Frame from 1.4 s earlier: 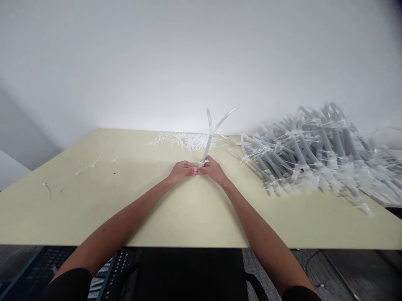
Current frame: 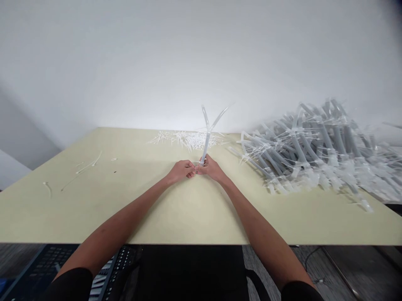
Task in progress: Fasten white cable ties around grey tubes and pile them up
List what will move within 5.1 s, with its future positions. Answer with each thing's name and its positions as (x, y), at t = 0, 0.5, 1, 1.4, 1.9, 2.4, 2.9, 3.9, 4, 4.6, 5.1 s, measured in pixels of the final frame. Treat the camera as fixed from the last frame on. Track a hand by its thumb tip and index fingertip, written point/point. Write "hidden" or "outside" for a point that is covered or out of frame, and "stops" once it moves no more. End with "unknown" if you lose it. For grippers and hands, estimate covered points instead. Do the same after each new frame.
grey Y-shaped tube: (207, 143) (207, 144) (211, 142) (213, 144) (215, 144) stops
left hand: (196, 168)/(194, 170) (192, 168)/(191, 168) (194, 161)/(194, 164) (196, 162)/(195, 168) (195, 162)/(194, 167) (197, 164)/(195, 167) (196, 163)/(193, 166) (193, 159)/(194, 161) (192, 158)/(193, 160) (196, 161)/(197, 167) (193, 159)/(196, 165)
right hand: (197, 169)/(201, 163) (199, 168)/(201, 162) (201, 161)/(201, 158) stops

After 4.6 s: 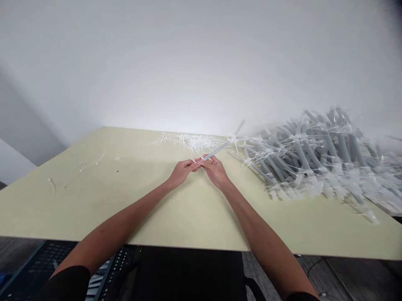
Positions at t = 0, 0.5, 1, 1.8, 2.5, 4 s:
left hand: (199, 164)/(199, 169) (195, 161)/(198, 167) (194, 161)/(191, 166) (196, 163)/(193, 165) (199, 164)/(195, 164) (229, 187)/(241, 170)
right hand: (203, 161)/(204, 158) (203, 162)/(204, 158) (200, 163)/(202, 160) (201, 162)/(203, 159) (202, 160)/(204, 159) (231, 148)/(221, 148)

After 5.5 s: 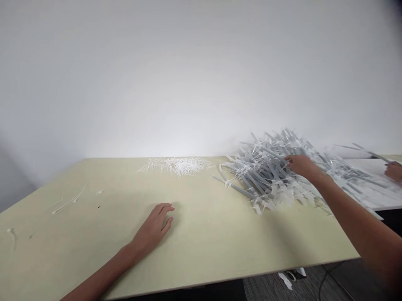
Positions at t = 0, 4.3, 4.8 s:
right hand: (288, 162)/(286, 160) (137, 243)/(140, 254) (138, 243)/(141, 251)

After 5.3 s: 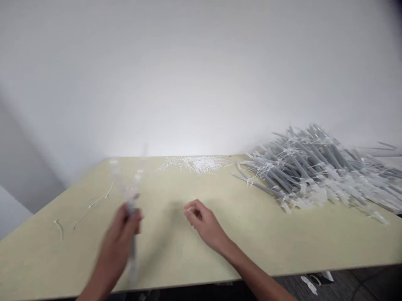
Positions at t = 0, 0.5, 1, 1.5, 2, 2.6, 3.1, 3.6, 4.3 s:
grey Y-shaped tube: (132, 216) (221, 201) (230, 178) (228, 184) (231, 187) (229, 192) (234, 189) (227, 194) (235, 198)
white cable tie: hidden hidden hidden hidden (197, 168) (215, 178) (215, 176) (218, 183) (221, 186)
left hand: (142, 212)/(143, 204) (225, 196)/(218, 182) (202, 173)/(203, 172) (201, 173)/(196, 172) (198, 169)/(198, 171) (219, 179)/(219, 181) (207, 176)/(206, 177) (216, 184)/(217, 187) (219, 188)/(220, 191)
right hand: (188, 212)/(187, 211) (223, 189)/(220, 186) (233, 172)/(227, 169) (231, 175)/(225, 172) (233, 176)/(228, 173) (225, 184)/(220, 180) (230, 179)/(224, 178) (225, 185)/(221, 183) (226, 182)/(224, 184)

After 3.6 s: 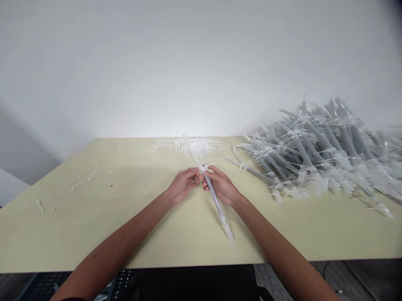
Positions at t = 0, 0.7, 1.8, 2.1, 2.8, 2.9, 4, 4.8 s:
grey Y-shaped tube: (209, 182) (218, 185) (218, 187) (217, 189) (220, 188) (220, 189) (214, 186) (215, 188)
left hand: (198, 171)/(199, 174) (201, 175)/(204, 177) (202, 175)/(202, 180) (202, 175)/(202, 180) (201, 177)/(200, 181) (201, 177)/(199, 182) (202, 173)/(201, 177) (203, 175)/(199, 188)
right hand: (208, 172)/(204, 169) (210, 169)/(209, 170) (209, 169)/(213, 171) (206, 171)/(210, 172) (207, 174)/(208, 168) (207, 174)/(208, 168) (210, 170)/(202, 165) (208, 170)/(204, 173)

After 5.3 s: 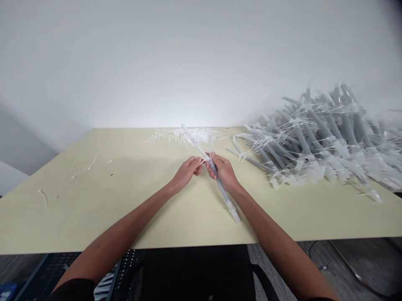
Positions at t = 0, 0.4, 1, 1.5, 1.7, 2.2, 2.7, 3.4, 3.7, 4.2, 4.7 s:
grey Y-shaped tube: (215, 174) (213, 177) (213, 175) (215, 176) (212, 176) (212, 176) (212, 177) (216, 173) (215, 174) (224, 165) (225, 166)
left hand: (201, 158)/(204, 165) (203, 160)/(203, 166) (201, 160)/(202, 167) (201, 164)/(199, 176) (201, 162)/(199, 176) (200, 160)/(201, 166) (199, 161)/(198, 168) (198, 163)/(196, 176) (203, 162)/(204, 177) (185, 141)/(182, 139) (178, 137)/(180, 137)
right hand: (215, 153)/(205, 158) (209, 156)/(201, 163) (211, 155)/(205, 167) (208, 158)/(201, 160) (205, 161)/(200, 160) (206, 162)/(201, 166) (204, 163)/(198, 168) (211, 158)/(205, 163) (209, 159)/(204, 158) (227, 150)/(218, 150) (224, 151)/(216, 149)

